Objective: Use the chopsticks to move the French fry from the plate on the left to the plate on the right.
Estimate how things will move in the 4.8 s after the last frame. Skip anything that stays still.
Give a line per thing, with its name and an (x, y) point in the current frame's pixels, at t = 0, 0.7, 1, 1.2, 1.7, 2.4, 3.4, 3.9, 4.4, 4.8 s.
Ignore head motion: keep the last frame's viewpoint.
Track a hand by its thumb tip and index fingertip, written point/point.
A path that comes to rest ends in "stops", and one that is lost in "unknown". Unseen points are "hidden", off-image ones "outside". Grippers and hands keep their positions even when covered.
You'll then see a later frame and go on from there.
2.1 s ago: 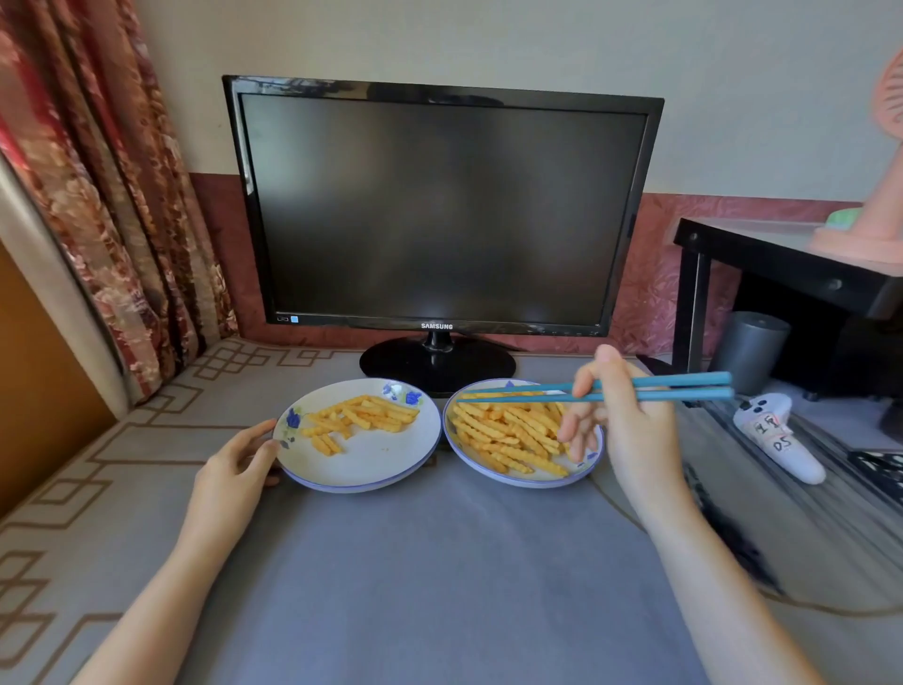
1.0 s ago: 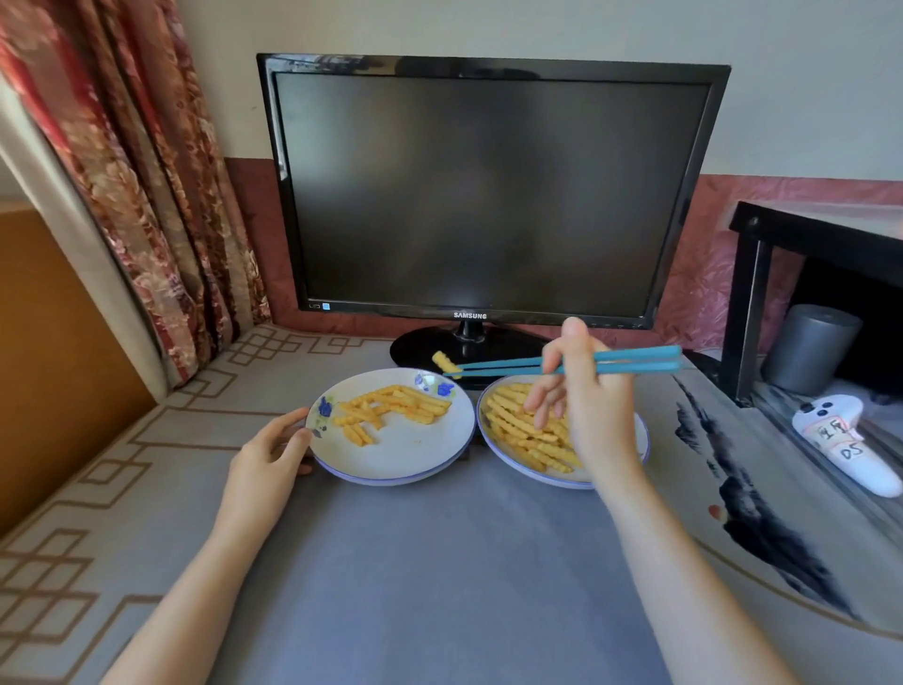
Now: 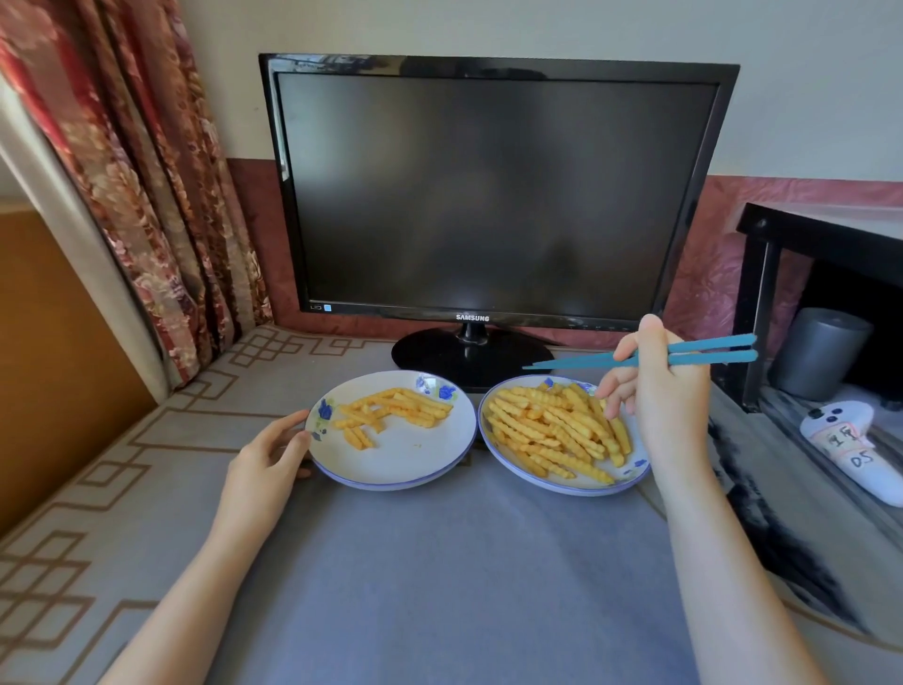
pair of blue chopsticks: (642, 357) (520, 397) (516, 399) (556, 378) (655, 358) (562, 376) (568, 368) (656, 360) (638, 355) (521, 391)
short crinkle-cut fry: (420, 419) (420, 419) (421, 423) (439, 393) (546, 374) hidden hidden hidden hidden hidden
crinkle-cut fry: hidden hidden hidden hidden (413, 415) (413, 415) (443, 388) (532, 385) hidden hidden
right hand: (653, 319)/(619, 357) (515, 359)/(505, 404) (516, 358)/(504, 410) (562, 334)/(542, 385) (665, 319)/(629, 360) (561, 335)/(543, 379) (577, 324)/(555, 374) (667, 317)/(633, 358) (644, 314)/(613, 355) (521, 352)/(509, 394)

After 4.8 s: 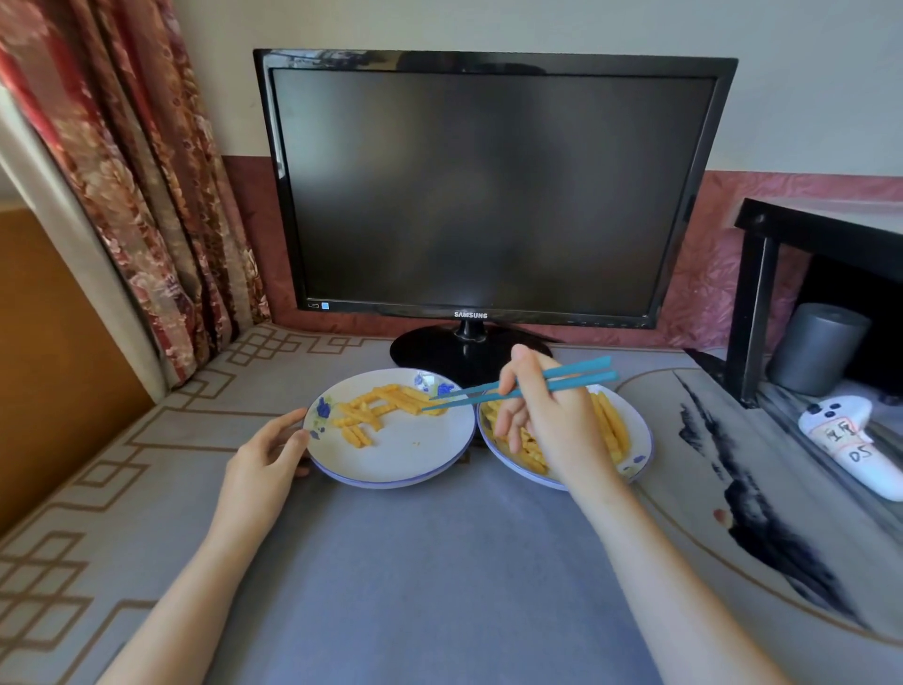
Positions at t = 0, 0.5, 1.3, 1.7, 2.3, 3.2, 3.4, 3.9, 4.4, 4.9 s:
pair of blue chopsticks: (519, 388) (491, 398) (677, 355) (673, 351) (518, 390) (535, 386) (512, 394) (553, 377) (684, 352) (680, 351)
crinkle-cut fry: (402, 404) (405, 409) (566, 382) hidden hidden hidden hidden hidden hidden hidden
long crinkle-cut fry: hidden hidden (418, 405) (418, 405) (418, 405) (423, 419) (423, 419) (441, 409) (560, 358) hidden
right hand: (519, 349)/(507, 391) (490, 357)/(475, 403) (695, 313)/(653, 356) (685, 311)/(645, 352) (513, 353)/(502, 396) (533, 344)/(522, 392) (511, 353)/(499, 398) (568, 329)/(544, 380) (708, 311)/(662, 351) (694, 314)/(652, 350)

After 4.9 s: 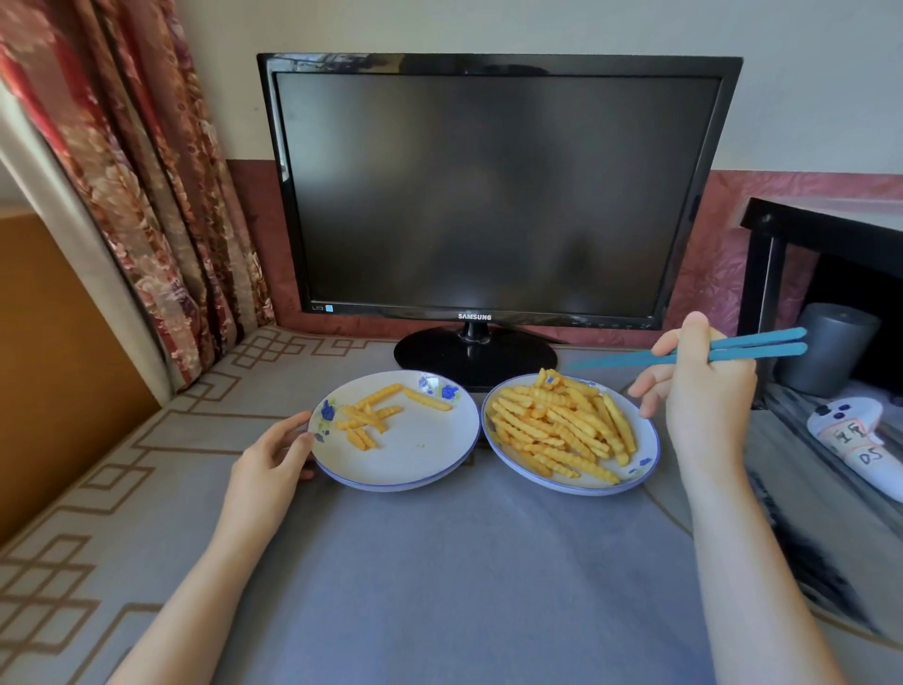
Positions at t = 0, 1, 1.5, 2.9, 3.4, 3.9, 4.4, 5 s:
pair of blue chopsticks: (686, 353) (527, 385) (697, 351) (482, 408) (449, 427) (526, 385) (685, 356) (607, 360)
crinkle-cut fry: (429, 400) (424, 410) (557, 349) hidden hidden hidden hidden hidden
short crinkle-cut fry: (357, 439) (357, 439) (357, 439) (357, 439) (355, 436) (402, 397) (547, 373) hidden
right hand: (700, 315)/(658, 352) (530, 342)/(513, 394) (715, 311)/(672, 351) (485, 368)/(472, 411) (444, 390)/(436, 437) (539, 340)/(519, 393) (695, 314)/(660, 358) (612, 321)/(587, 363)

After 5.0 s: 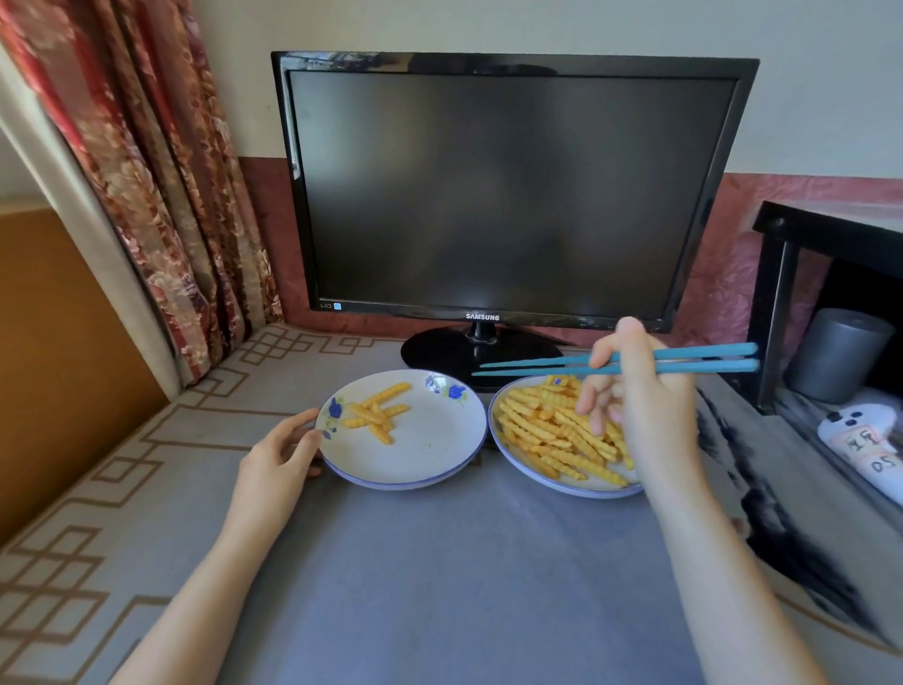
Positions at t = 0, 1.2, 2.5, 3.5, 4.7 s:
pair of blue chopsticks: (618, 363) (651, 361) (502, 403) (669, 360) (500, 402)
short crinkle-cut fry: (380, 434) (506, 359) hidden hidden hidden
short crinkle-cut fry: (375, 418) (375, 418) (375, 418) (524, 354) hidden
right hand: (624, 323)/(598, 365) (659, 315)/(628, 363) (503, 363)/(490, 405) (685, 313)/(644, 363) (497, 364)/(483, 408)

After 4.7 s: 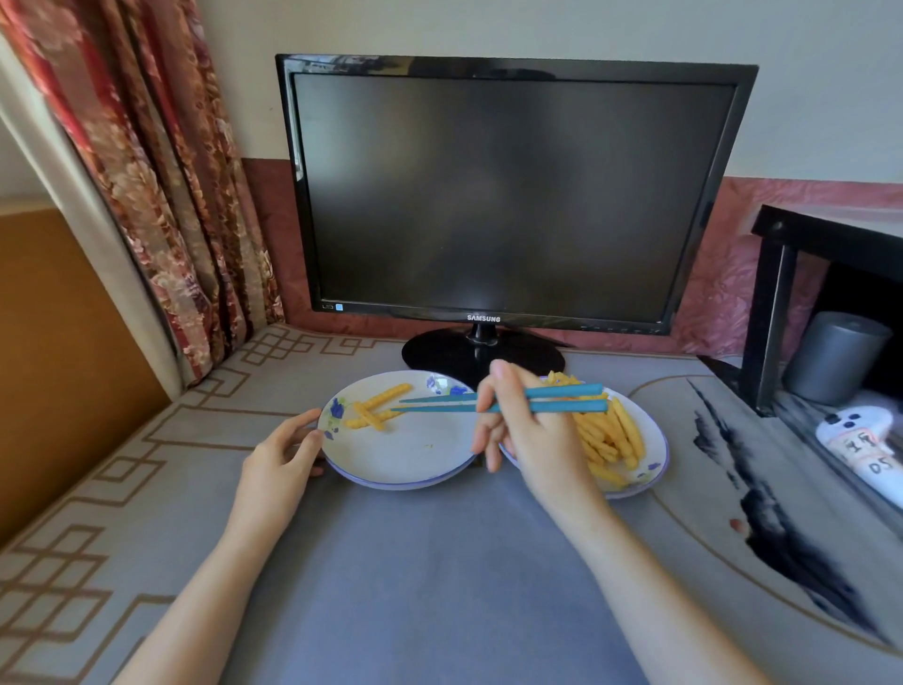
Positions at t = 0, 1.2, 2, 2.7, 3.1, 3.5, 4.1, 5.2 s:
pair of blue chopsticks: (502, 403) (567, 380) (676, 367) (482, 391) (470, 375) (513, 381) (732, 411) (459, 352)
crinkle-cut fry: (368, 417) (436, 383) hidden hidden hidden hidden hidden hidden
long crinkle-cut fry: (377, 418) (377, 418) (377, 418) (377, 418) (372, 417) (408, 434) (544, 427) hidden
right hand: (499, 365)/(486, 408) (570, 336)/(548, 387) (678, 321)/(657, 369) (492, 349)/(467, 392) (484, 336)/(458, 377) (530, 334)/(510, 380) (753, 366)/(723, 409) (475, 309)/(453, 348)

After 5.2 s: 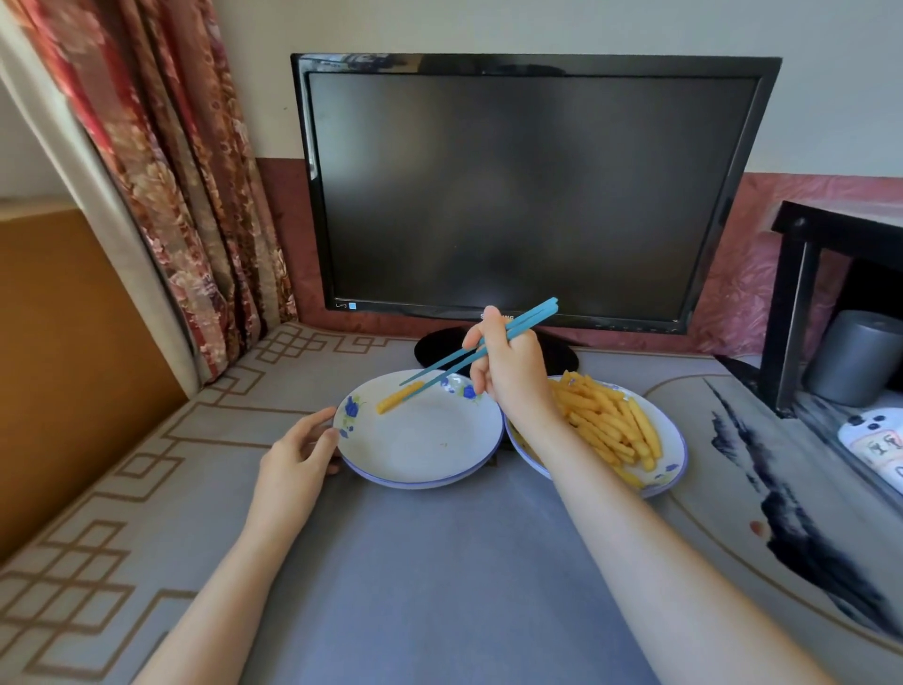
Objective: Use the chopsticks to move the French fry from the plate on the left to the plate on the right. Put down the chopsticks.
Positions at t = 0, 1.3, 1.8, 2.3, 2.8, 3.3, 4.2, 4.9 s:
pair of blue chopsticks: (474, 352) (758, 390) (743, 420) (756, 437) (785, 431) (766, 474) (764, 553) (773, 554)
left hand: (328, 428)/(339, 407) (330, 427)/(341, 407) (331, 425)/(340, 407) (325, 426)/(331, 402) (585, 439)/(598, 436) (708, 429)/(733, 439) (771, 508)/(748, 488) (772, 550)/(758, 499)
right hand: (490, 308)/(468, 348) (784, 345)/(747, 386) (761, 374)/(729, 419) (782, 398)/(742, 437) (807, 389)/(757, 430) (774, 462)/(761, 453) (768, 592)/(787, 578) (783, 579)/(790, 579)

